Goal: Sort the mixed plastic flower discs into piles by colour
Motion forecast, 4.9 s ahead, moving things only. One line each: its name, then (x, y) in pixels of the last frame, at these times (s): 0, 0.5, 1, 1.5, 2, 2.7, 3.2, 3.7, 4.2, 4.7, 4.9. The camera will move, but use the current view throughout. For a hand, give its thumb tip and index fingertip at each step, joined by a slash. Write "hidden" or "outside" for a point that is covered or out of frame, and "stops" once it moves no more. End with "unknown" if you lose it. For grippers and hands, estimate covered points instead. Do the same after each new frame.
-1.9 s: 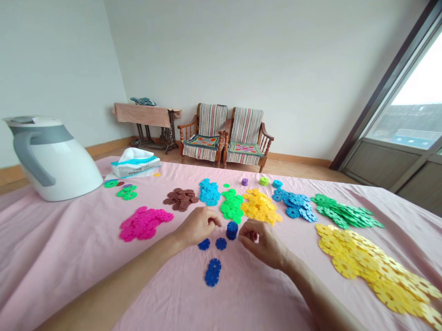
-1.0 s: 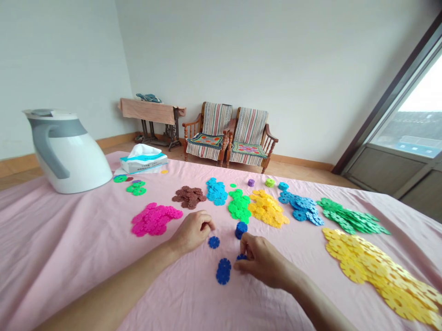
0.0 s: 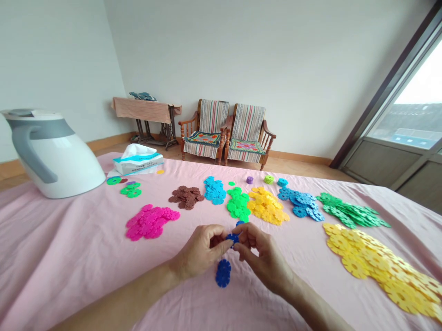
dark blue flower disc: (233, 239) (241, 225) (241, 224) (241, 224) (241, 224) hidden hidden hidden hidden hidden hidden
dark blue flower disc: (222, 279) (222, 279) (222, 279) (222, 279) (221, 277) (241, 229) (231, 239) (248, 218) (242, 224) stops
left hand: (233, 242)/(230, 251) (225, 223)/(224, 235) (212, 211)/(211, 222) (209, 210)/(209, 220) (210, 211)/(210, 222) (220, 223)/(216, 231) (232, 235)/(225, 244) (216, 213)/(216, 224) stops
right hand: (236, 245)/(232, 237) (242, 233)/(241, 223) (242, 229)/(242, 221) (241, 247)/(237, 249) (231, 282)/(217, 277) (245, 226)/(248, 230) (230, 250)/(225, 234) (246, 222)/(246, 215) (240, 229)/(240, 221) (236, 277)/(226, 268) (237, 281)/(227, 272)

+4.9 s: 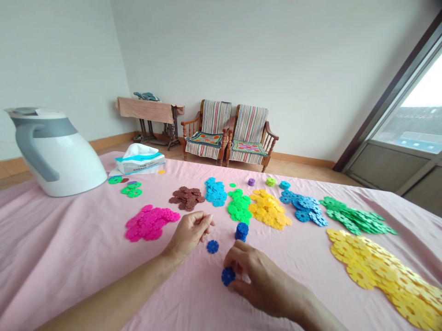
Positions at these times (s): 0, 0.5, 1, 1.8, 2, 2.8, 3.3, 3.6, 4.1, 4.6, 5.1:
dark blue flower disc: (228, 276) (232, 243) (253, 220) (243, 227) (242, 226) hidden hidden hidden hidden hidden hidden
dark blue flower disc: (213, 246) (213, 246) (213, 246) (213, 246) (212, 246) (246, 224) (245, 225) (243, 225) hidden hidden hidden
left hand: (215, 215)/(214, 226) (235, 249)/(227, 255) (222, 231)/(218, 238) (210, 254)/(216, 246) (209, 251)/(216, 249) (246, 228)/(251, 224) (243, 228)/(246, 219) (222, 238)/(233, 241) (215, 233)/(225, 236) stops
right hand: (238, 287)/(227, 278) (235, 247)/(232, 243) (250, 225)/(252, 216) (242, 231)/(242, 223) (252, 221)/(250, 219) (264, 213)/(260, 223) (260, 215)/(257, 224) (254, 225)/(252, 221) (243, 250)/(240, 230) (247, 239)/(238, 236) (244, 242)/(237, 236)

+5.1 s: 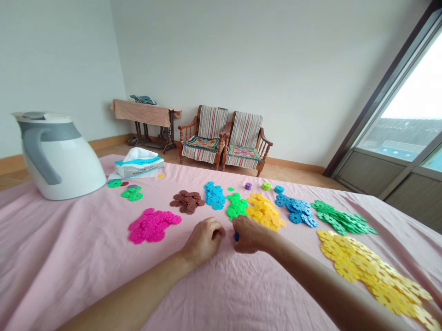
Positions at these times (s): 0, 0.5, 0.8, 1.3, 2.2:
stack of dark blue flower discs: (237, 235) (242, 230) (247, 193) (234, 183) (236, 183)
right hand: (243, 242)/(237, 237) (245, 239)/(243, 233) (247, 201)/(246, 195) (234, 189)/(234, 183) (242, 175)/(238, 173)

